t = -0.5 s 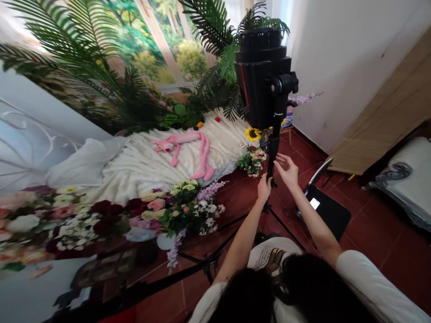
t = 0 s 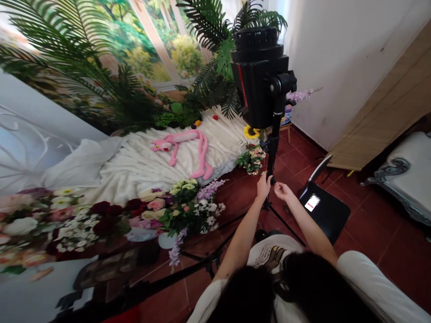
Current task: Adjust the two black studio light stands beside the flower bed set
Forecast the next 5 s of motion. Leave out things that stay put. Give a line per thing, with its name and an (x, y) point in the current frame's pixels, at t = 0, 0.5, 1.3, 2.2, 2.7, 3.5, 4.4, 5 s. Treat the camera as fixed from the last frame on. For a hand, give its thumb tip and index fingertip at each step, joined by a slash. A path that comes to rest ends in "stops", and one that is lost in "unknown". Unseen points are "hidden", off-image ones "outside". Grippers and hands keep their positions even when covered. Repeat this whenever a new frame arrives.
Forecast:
black dome lamp on tripod stand: (138, 292) (138, 292) (138, 292) outside hidden outside outside outside
left hand: (271, 176)/(270, 171) (253, 183)/(252, 177) (137, 300)/(146, 290) (110, 312)/(97, 314) (105, 314)/(94, 318) (103, 316)/(97, 314) (245, 187)/(245, 184) (269, 175)/(268, 170)
right hand: (276, 182)/(276, 180) (262, 192)/(261, 187) (129, 271)/(130, 274) (118, 297)/(106, 299) outside unknown

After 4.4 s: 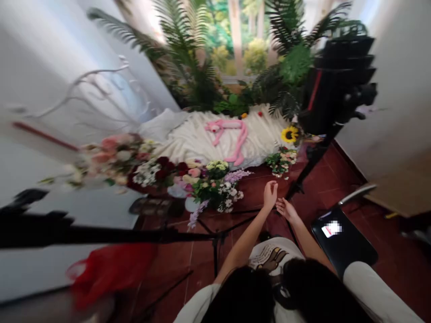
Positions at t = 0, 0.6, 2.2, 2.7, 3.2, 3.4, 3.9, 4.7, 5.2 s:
black LED studio light on tripod stand: (315, 155) (316, 155) (304, 174) stops
black dome lamp on tripod stand: (74, 235) (74, 235) (74, 235) (74, 235) (74, 235) (74, 235) (64, 207) (58, 222) (107, 230)
left hand: (275, 185)/(275, 182) (301, 182)/(301, 177) (302, 184)/(301, 184) (242, 185)/(242, 181) (160, 240)/(168, 236) (147, 242)/(146, 236) (153, 238)/(152, 232) (157, 237)/(150, 234) (160, 236)/(152, 233)
right hand: (283, 199)/(279, 199) (303, 192)/(308, 194) unknown

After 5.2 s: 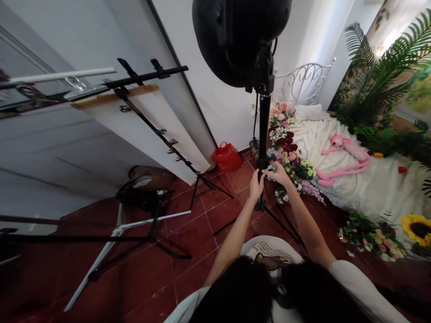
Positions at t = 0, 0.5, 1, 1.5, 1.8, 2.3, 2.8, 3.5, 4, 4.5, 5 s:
black LED studio light on tripod stand: (400, 300) (400, 300) (400, 300) (400, 300) (400, 300) (412, 301) (417, 304) outside outside outside outside
black dome lamp on tripod stand: (263, 151) (263, 151) (264, 153) (268, 180) stops
left hand: (263, 175)/(261, 169) (264, 175)/(261, 169) (264, 175)/(262, 168) (278, 196)/(272, 190) (323, 233)/(324, 233) (395, 304)/(391, 299) (396, 304)/(383, 296) (392, 302)/(396, 294) (395, 302)/(398, 296) stops
right hand: (263, 171)/(266, 162) (272, 172)/(271, 170) (268, 166)/(273, 164) (307, 227)/(306, 224) (336, 267)/(336, 264) (373, 318)/(373, 312) (381, 309)/(385, 317) (423, 306)/(429, 307) outside (391, 322)/outside (370, 308)/(380, 310)

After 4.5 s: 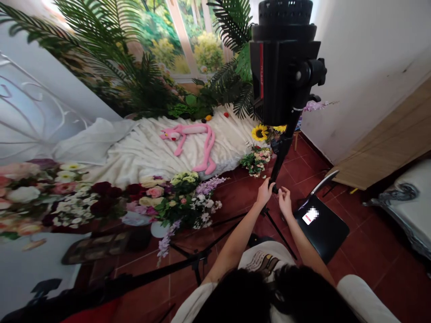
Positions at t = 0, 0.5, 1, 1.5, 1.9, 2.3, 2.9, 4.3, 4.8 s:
black LED studio light on tripod stand: (284, 147) (284, 149) (258, 203) stops
black dome lamp on tripod stand: (118, 285) (118, 285) (118, 285) (118, 285) (11, 298) (4, 299) outside outside outside
left hand: (273, 183)/(272, 178) (273, 184)/(273, 178) (189, 210)/(193, 205) (85, 314)/(73, 317) (93, 299)/(78, 301) (93, 298)/(78, 301) (96, 298)/(81, 300) (85, 300)/(84, 297) (85, 302)/(85, 297)
right hand: (280, 191)/(281, 188) (276, 196)/(277, 191) (235, 200)/(234, 195) unknown

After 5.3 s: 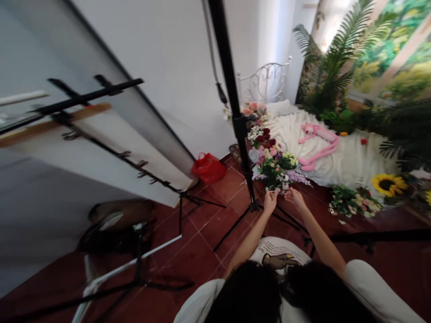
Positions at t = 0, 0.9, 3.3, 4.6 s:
black LED studio light on tripod stand: (384, 237) outside (395, 248) hidden
right hand: (290, 188)/(288, 190) (374, 255)/(369, 250) (327, 213)/(329, 213) unknown

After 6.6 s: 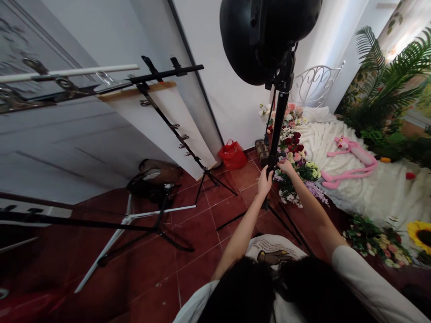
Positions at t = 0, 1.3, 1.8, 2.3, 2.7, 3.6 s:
black LED studio light on tripod stand: hidden (421, 305) (428, 307) outside outside outside
black dome lamp on tripod stand: (274, 148) (284, 180) stops
left hand: (271, 172)/(268, 166) (399, 305)/(393, 298) (395, 304)/(391, 299) (401, 308)/(404, 300) (400, 304)/(404, 298) (400, 304)/(404, 298)
right hand: (275, 161)/(277, 163) (393, 319)/(380, 307) (399, 313)/(413, 322) outside outside (368, 301)/(377, 304)

